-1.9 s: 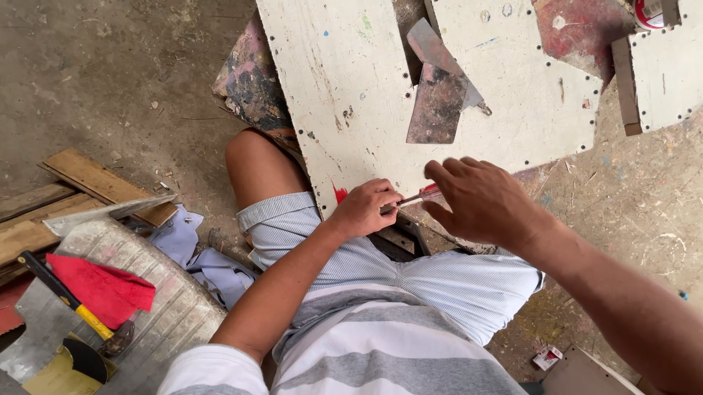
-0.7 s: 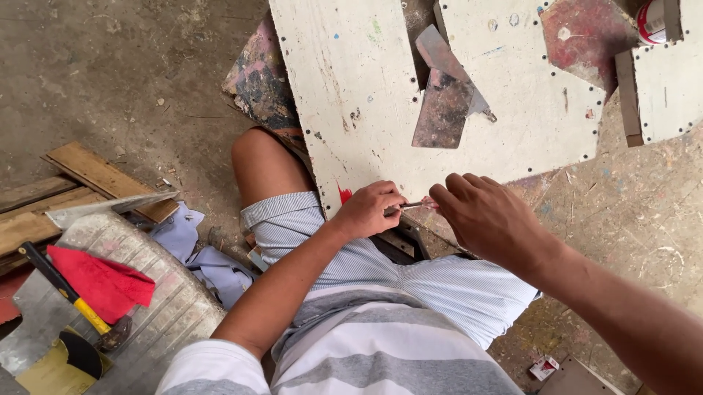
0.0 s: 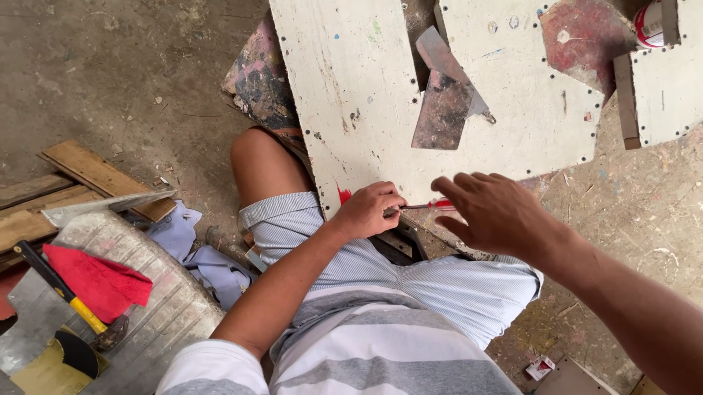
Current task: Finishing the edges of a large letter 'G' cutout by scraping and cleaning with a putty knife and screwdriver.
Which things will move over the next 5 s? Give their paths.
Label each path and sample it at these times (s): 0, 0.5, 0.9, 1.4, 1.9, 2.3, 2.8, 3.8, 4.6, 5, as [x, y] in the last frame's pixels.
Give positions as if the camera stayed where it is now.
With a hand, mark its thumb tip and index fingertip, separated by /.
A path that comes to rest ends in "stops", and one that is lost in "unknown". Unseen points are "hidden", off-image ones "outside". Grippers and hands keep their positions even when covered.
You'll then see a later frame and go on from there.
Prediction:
red-handled screwdriver: [433, 204] [422, 208] [422, 205] [420, 206] [422, 206] [428, 210] [427, 207] [428, 209] [432, 213] [411, 209]
right hand: [437, 219]/[441, 196] [432, 230]/[434, 205] [431, 221]/[435, 205] [435, 228]/[436, 206] [440, 225]/[440, 206] [438, 226]/[439, 204] [446, 226]/[438, 205] [446, 218]/[439, 199] [439, 216]/[453, 224] [445, 240]/[432, 215]

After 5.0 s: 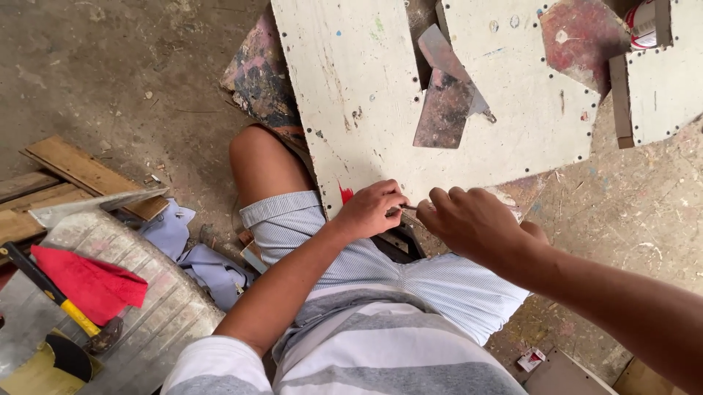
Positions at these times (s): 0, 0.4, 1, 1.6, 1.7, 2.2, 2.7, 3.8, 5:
red-handled screwdriver: [415, 208] [428, 206] [430, 207] [435, 209] [435, 207] [437, 210] [428, 206] [429, 215] [431, 207]
right hand: [450, 239]/[436, 215] [432, 215]/[437, 197] [436, 232]/[431, 197] [440, 232]/[436, 201] [456, 232]/[439, 217] [452, 218]/[446, 208] [440, 209]/[435, 199] [450, 235]/[446, 227] [433, 208]/[435, 207]

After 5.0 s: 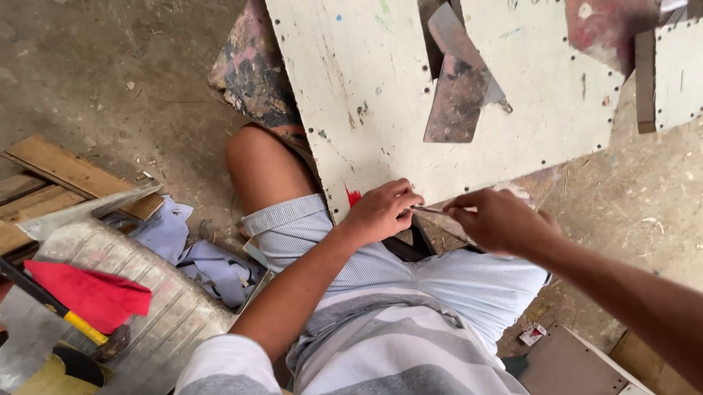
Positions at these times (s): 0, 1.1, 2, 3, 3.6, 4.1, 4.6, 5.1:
right hand: [449, 215]/[449, 211] [449, 225]/[444, 215] [444, 209]/[444, 211] [438, 221]/[433, 217] [466, 238]/[432, 217] [441, 214]/[439, 215] [460, 243]/[448, 227] [446, 218]/[445, 215]

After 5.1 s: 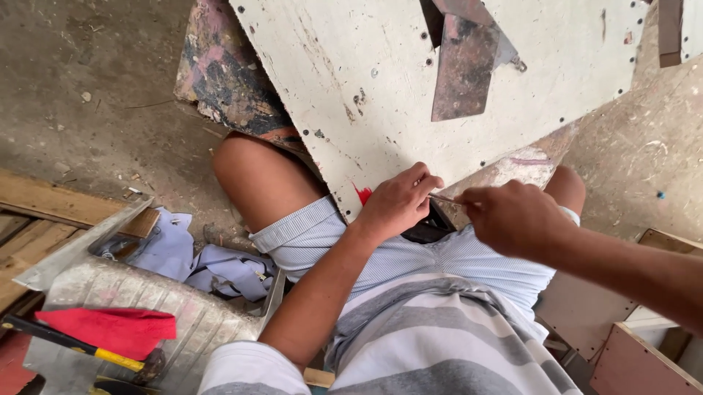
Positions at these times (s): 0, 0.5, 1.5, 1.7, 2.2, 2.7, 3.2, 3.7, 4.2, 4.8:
red-handled screwdriver: [459, 202] [462, 207] [465, 205] [458, 202] [449, 198] [464, 206] [506, 208] [643, 128] [650, 66] [672, 75]
large white letter G cutout: [523, 22] [523, 22] [523, 22] [523, 22] [523, 22] [523, 22] [523, 22] [523, 22] [533, 6] [552, 19]
left hand: [424, 199]/[436, 188] [424, 202]/[440, 188] [425, 201]/[440, 187] [425, 202]/[439, 189] [423, 195]/[429, 174] [421, 209]/[426, 182] [427, 202]/[427, 203] [311, 166]/[316, 178] [328, 128]/[327, 143] [353, 153]/[355, 171]
right hand: [472, 207]/[468, 201] [480, 223]/[463, 199] [472, 218]/[453, 200] [487, 216]/[476, 209] [474, 221]/[469, 217] [464, 202]/[460, 198] [519, 217]/[497, 200] [623, 135]/[619, 139] [626, 83]/[625, 94] [644, 88]/[641, 99]

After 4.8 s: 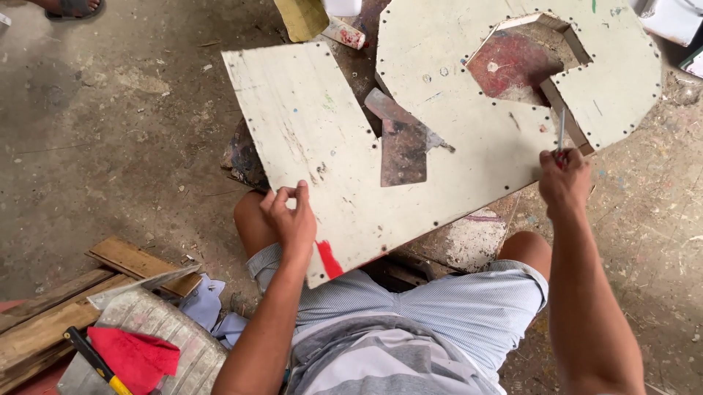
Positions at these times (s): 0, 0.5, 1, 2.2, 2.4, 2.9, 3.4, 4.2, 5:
red-handled screwdriver: [560, 143] [524, 166] [523, 166] [584, 210] [585, 208] [596, 230] [491, 198] [448, 212] [436, 193]
large white letter G cutout: [446, 112] [425, 109] [419, 107] [407, 119] [407, 119] [409, 117] [409, 117] [409, 117] [408, 110]
left hand: [304, 184]/[308, 199] [264, 163]/[261, 178] [259, 151]/[257, 163] [213, 142]/[213, 152] [220, 143]/[222, 157] [220, 167]/[227, 172] [305, 227]/[298, 217] [379, 159]/[383, 141] [264, 159]/[225, 147]
right hand: [544, 153]/[548, 162] [509, 177]/[513, 182] [508, 179]/[511, 186] [549, 199]/[564, 211] [550, 198]/[566, 204] [574, 211]/[581, 219] [467, 209]/[474, 213] [423, 225]/[439, 228] [420, 215]/[444, 206]

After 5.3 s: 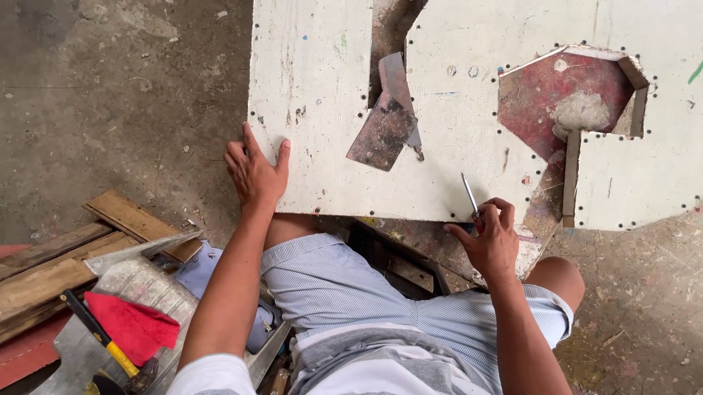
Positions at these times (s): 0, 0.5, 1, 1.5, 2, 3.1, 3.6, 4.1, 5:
red-handled screwdriver: [472, 204] [502, 144] outside outside outside outside [420, 110] [421, 107] [572, 236]
long metal putty knife blade: [400, 99] [400, 99] [400, 99] [400, 99] [400, 99] [400, 99] [401, 90] [399, 96] [491, 207]
left hand: [288, 144]/[244, 125] [354, 119]/[331, 92] [355, 118]/[328, 83] [355, 117]/[330, 85] [356, 119]/[330, 85] [358, 117]/[330, 85] [364, 124]/[343, 94] [378, 159]/[374, 114] [378, 185]/[379, 130]
right hand: [445, 229]/[479, 219] [467, 164]/[493, 162] outside outside outside outside [401, 145]/[424, 139] [385, 131]/[404, 128] [531, 246]/[548, 247]

